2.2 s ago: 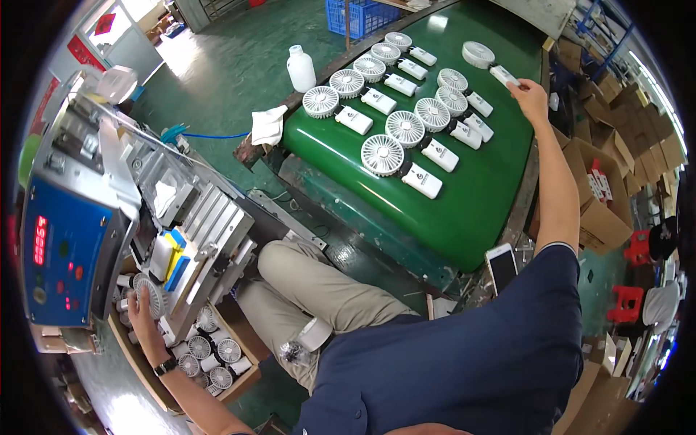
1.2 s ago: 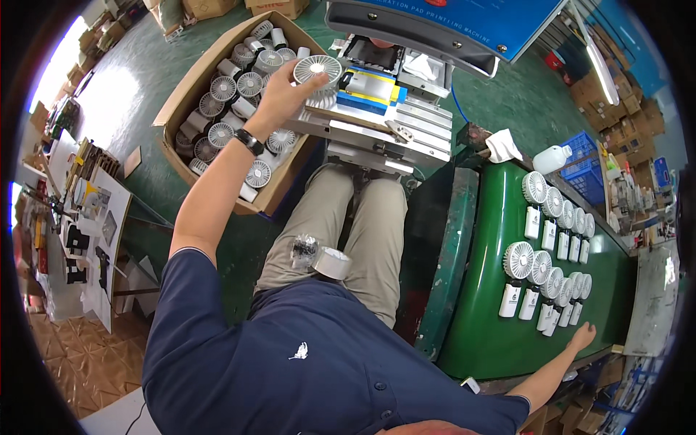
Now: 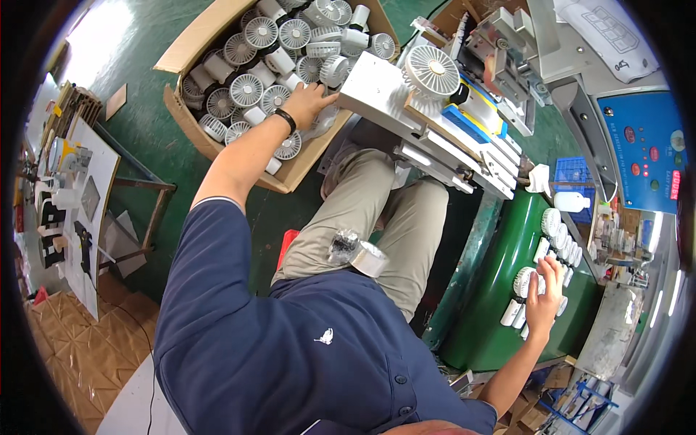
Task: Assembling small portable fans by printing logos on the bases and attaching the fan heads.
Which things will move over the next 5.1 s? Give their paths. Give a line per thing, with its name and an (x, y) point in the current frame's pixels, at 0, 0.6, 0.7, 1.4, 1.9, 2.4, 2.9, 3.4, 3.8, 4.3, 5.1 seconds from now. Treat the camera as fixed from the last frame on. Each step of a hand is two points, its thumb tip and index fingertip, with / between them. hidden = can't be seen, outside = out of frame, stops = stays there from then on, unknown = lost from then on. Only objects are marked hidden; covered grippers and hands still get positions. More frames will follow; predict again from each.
white handheld fan: (449, 85) (449, 85) (449, 85) (454, 86) (534, 197) (532, 230) (480, 180) (433, 164) (424, 163) (388, 158) (380, 155)
white handheld fan: (318, 117) (225, 90) (213, 90) (215, 104) (408, 60) (446, 82) (452, 87) stops
left hand: (311, 110)/(330, 93) (199, 108)/(189, 74) (182, 122)/(176, 83) (180, 134)/(179, 94) (383, 74)/(371, 23) (426, 102)/(415, 46) (400, 140)/(395, 82) (417, 165)/(388, 92) (421, 173)/(388, 95) (407, 175)/(368, 98) (401, 162)/(358, 88)
right hand: (535, 276)/(541, 260) (526, 183)/(532, 166) (519, 166)/(523, 149) (480, 127)/(490, 108) (535, 243)/(549, 224) (531, 274)/(548, 256) (489, 239)/(517, 216) (453, 217)/(482, 197) (444, 216)/(472, 197) (434, 216)/(462, 192) (431, 208)/(457, 183)

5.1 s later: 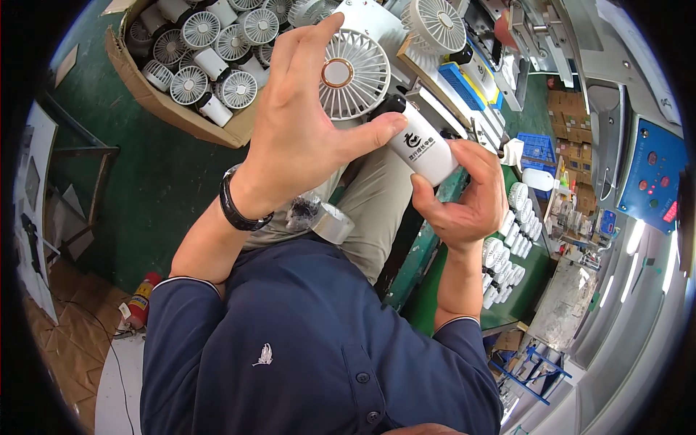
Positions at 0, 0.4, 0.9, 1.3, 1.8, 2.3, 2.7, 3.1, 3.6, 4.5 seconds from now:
white handheld fan: (384, 104) (414, 126) (443, 145) (447, 144) (442, 144) (531, 218) (537, 304) (532, 277) (539, 208) (560, 205)
left hand: (391, 117)/(353, 21) (390, 115)/(359, 26) (404, 125)/(374, 27) (411, 131)/(381, 27) (394, 132)/(380, 31) (423, 153)/(440, 76) (481, 163)/(498, 98) (463, 123)/(476, 51) (453, 74)/outside (459, 65)/outside
right hand: (415, 172)/(453, 149) (424, 175)/(460, 152) (423, 180)/(458, 161) (425, 180)/(459, 162) (425, 182)/(461, 163) (445, 217)/(475, 193) (403, 257)/(438, 214) (375, 231)/(407, 180) (367, 192)/(398, 141) (376, 191)/(413, 134)

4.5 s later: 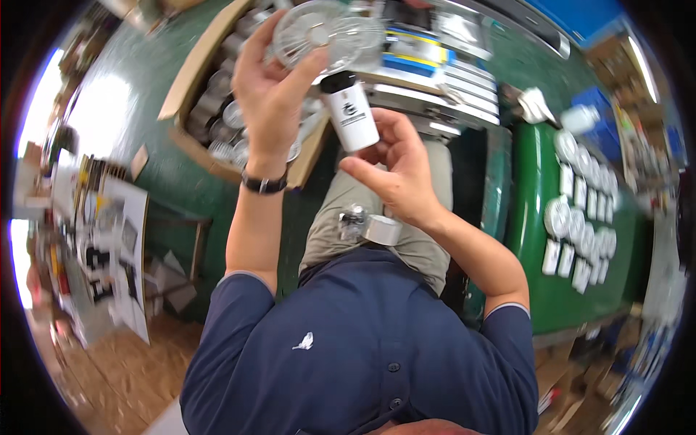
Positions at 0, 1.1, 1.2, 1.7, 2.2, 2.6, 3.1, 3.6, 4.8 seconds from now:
white handheld fan: (333, 74) (614, 263) (615, 259) (622, 257) (631, 254) (631, 254) hidden hidden hidden
teal T-handle hex key: hidden hidden hidden hidden hidden hidden hidden (576, 130) (475, 25)
left hand: (325, 60)/(287, 19) (238, 149)/(232, 136) (231, 153)/(225, 142) (267, 114)/(264, 99) (256, 140)/(250, 123) (224, 190)/(219, 182) (256, 136)/(254, 124) (331, 46)/(336, 29) outside
right hand: (345, 166)/(361, 118) (607, 256)/(604, 261) (605, 254)/(604, 254) (616, 239)/(622, 230) (530, 61)/(526, 53) (485, 8)/(483, 1) (573, 34)/(571, 29) (569, 132)/(564, 114) (461, 20)/(448, 15)

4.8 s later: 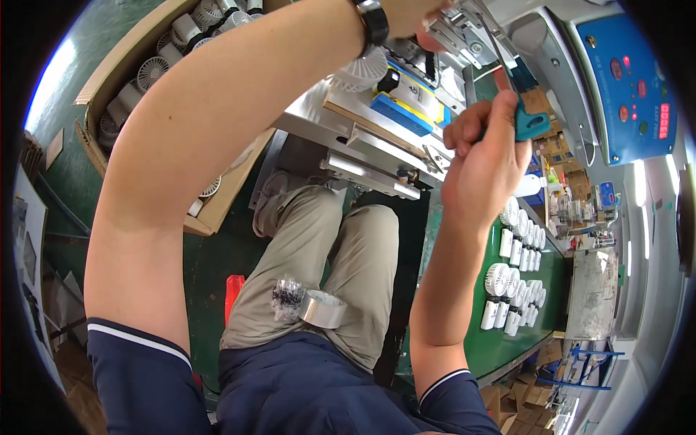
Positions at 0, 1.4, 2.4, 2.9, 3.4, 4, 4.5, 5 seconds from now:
teal T-handle hex key: (522, 109) (515, 98) (533, 119) (516, 137) (488, 158) (517, 171) (488, 174) (488, 174)
left hand: (465, 20)/(464, 31) (460, 2)/(463, 14) (465, 11)/(467, 22) (384, 7)/(390, 4) (348, 82)/(361, 66) (332, 103)/(350, 88) (226, 133)/(236, 114) (273, 148)/(280, 127)
right hand: (514, 99)/(492, 82) (488, 89)/(468, 99) (495, 75)/(497, 79) (442, 96)/(439, 112) (472, 157)/(476, 167) (525, 153)/(518, 166) (488, 151)/(496, 152) (470, 175)/(477, 158)

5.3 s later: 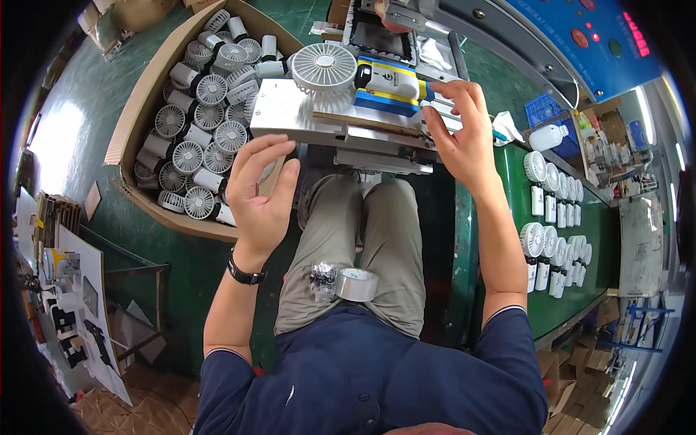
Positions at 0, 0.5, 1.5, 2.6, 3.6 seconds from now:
left hand: (294, 169)/(293, 147) (378, 115)/(369, 79) (373, 110)/(363, 67) (372, 105)/(363, 58) (328, 94)/(296, 49)
right hand: (429, 112)/(430, 91) (451, 139)/(459, 120) (461, 127)/(462, 119) (461, 129)/(462, 122) (401, 100)/(404, 82)

